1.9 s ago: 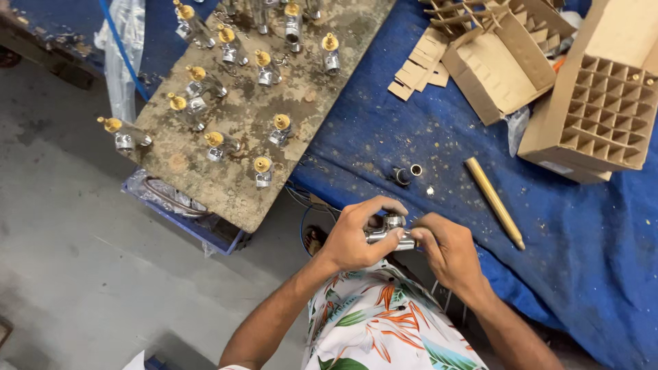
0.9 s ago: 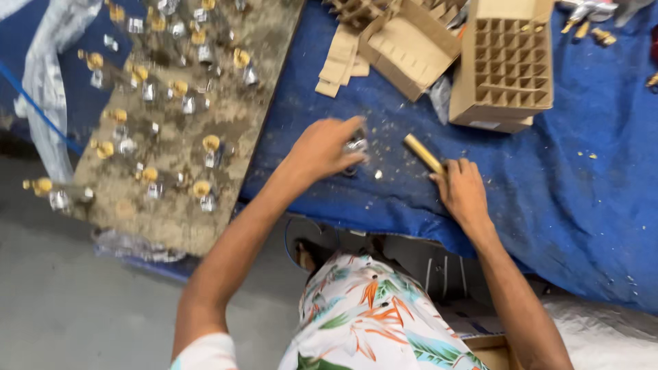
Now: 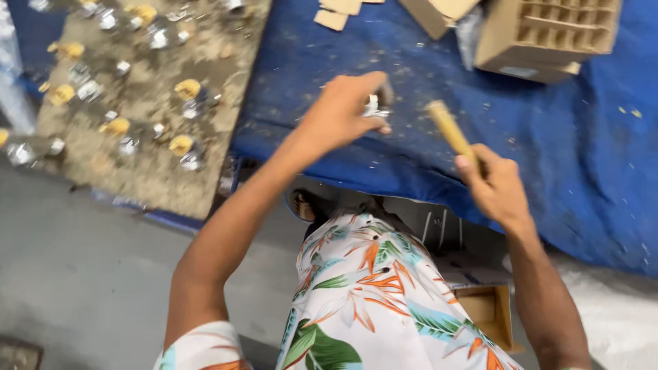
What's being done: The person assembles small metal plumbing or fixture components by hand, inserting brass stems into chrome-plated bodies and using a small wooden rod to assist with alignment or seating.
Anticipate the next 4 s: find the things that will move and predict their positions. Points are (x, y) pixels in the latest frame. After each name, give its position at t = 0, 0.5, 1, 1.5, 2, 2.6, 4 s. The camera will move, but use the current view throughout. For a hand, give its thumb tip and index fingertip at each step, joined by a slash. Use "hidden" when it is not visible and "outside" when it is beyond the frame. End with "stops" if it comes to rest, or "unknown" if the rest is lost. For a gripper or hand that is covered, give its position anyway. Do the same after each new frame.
long brass-colored rod: (460, 144) (412, 159) (416, 151) (413, 142) (420, 149) (425, 151) (469, 108)
chrome valve body: (374, 105) (358, 104) (369, 108) hidden hidden hidden outside
left hand: (389, 126)/(381, 102) (392, 106)/(370, 111) (397, 108)/(377, 114) (442, 49)/(418, 58) unknown
right hand: (458, 157)/(460, 164) (411, 168)/(419, 176) (416, 162)/(427, 168) (410, 151)/(428, 165) (408, 149)/(425, 164) (410, 154)/(429, 168) (467, 122)/(487, 127)

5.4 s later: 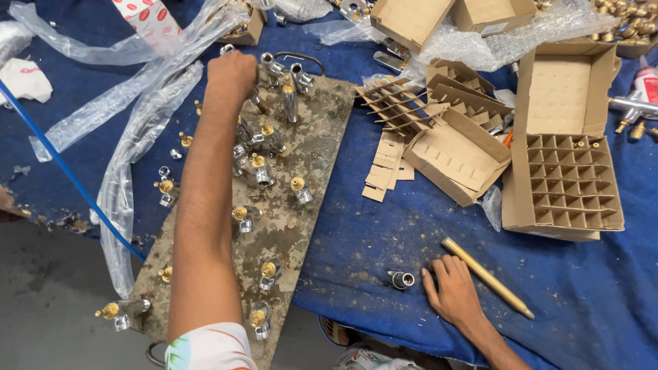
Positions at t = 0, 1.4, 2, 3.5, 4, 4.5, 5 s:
long brass-colored rod: (487, 277) (487, 277) (487, 277) (487, 277) (487, 277) (472, 253) (493, 279)
chrome valve body: (228, 52) (306, 50) hidden hidden hidden hidden hidden
chrome valve body: hidden (220, 122) (389, 352) outside (405, 346) (406, 250) (439, 253)
brass valve stem: (581, 144) hidden hidden hidden (435, 307) hidden hidden
left hand: (246, 84)/(246, 76) (198, 160)/(223, 131) (366, 347)/(385, 324) outside/(428, 357) (410, 342)/(414, 329) (417, 249)/(404, 246) (441, 253)/(450, 245)
right hand: (424, 273)/(431, 267) (455, 259)/(464, 253) (575, 126)/(576, 117) (440, 359)/(443, 351) (452, 309)/(451, 313) (471, 264)/(484, 256) (499, 300)/(494, 288)

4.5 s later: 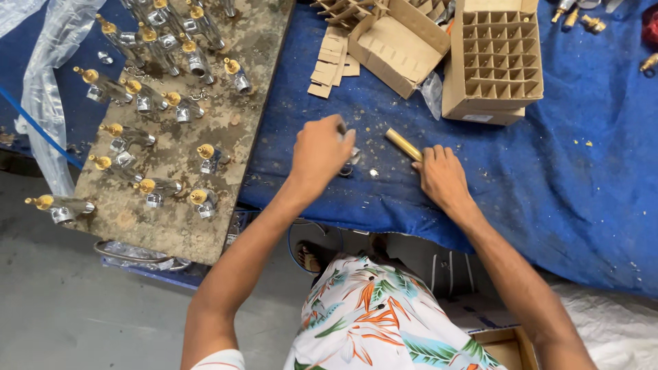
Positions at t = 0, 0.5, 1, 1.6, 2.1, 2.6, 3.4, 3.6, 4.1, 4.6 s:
long brass-colored rod: (416, 154) (426, 167) (397, 191) (392, 200) (396, 186) (404, 191) (400, 186) (400, 191) (451, 156) (419, 150)
chrome valve body: (344, 136) (372, 132) (374, 136) (367, 141) hidden hidden (412, 101) (371, 145) (337, 83) outside
left hand: (353, 132)/(343, 133) (374, 131)/(382, 124) (372, 134)/(382, 125) (368, 130)/(375, 125) (416, 127)/(395, 123) (412, 132)/(397, 118) (418, 110)/(407, 112) (394, 142)/(386, 135) (335, 54)/(340, 70) (204, 11)/outside
right hand: (415, 163)/(427, 156) (431, 180)/(430, 176) (410, 196)/(408, 209) (393, 196)/(395, 213) (392, 189)/(408, 218) (400, 192)/(419, 219) (398, 192)/(415, 221) (403, 197)/(416, 224) (444, 164)/(463, 172) (380, 138)/(386, 127)

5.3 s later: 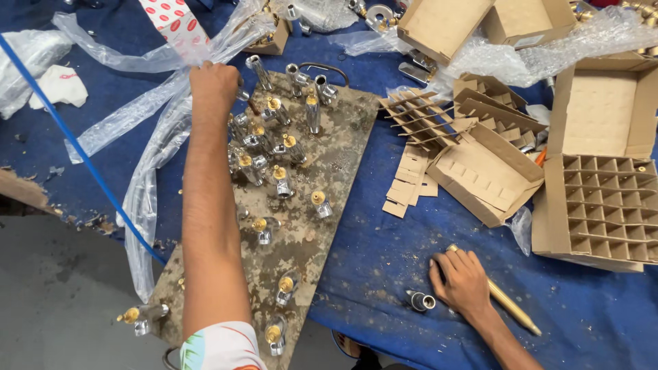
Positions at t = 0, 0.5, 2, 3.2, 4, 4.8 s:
chrome valve body: hidden hidden (383, 329) (411, 364) outside outside
brass valve stem: hidden hidden hidden (459, 350) outside outside
left hand: (235, 82)/(234, 83) (251, 86)/(251, 82) (374, 323)/(378, 316) outside/(402, 343) outside/(410, 364) outside
right hand: (432, 262)/(436, 256) (431, 265)/(436, 258) (568, 196)/(576, 187) (467, 356)/(471, 336) outside outside

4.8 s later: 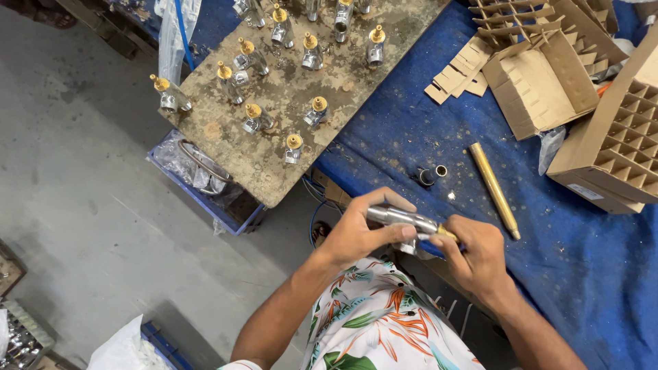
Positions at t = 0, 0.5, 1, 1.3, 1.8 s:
long brass-colored rod: (495, 191) (495, 191) (483, 181) (487, 184) (464, 224)
chrome valve body: (402, 221) (403, 214) (432, 145) (457, 170) (457, 170)
left hand: (409, 229)/(410, 212) (415, 213)/(420, 201) (454, 146)/(439, 146) (471, 164)/(451, 160) (471, 177)/(452, 165)
right hand: (429, 233)/(444, 230) (436, 212)/(436, 231) (477, 196)/(494, 190) (498, 192)/(490, 206) (480, 241)/(468, 261)

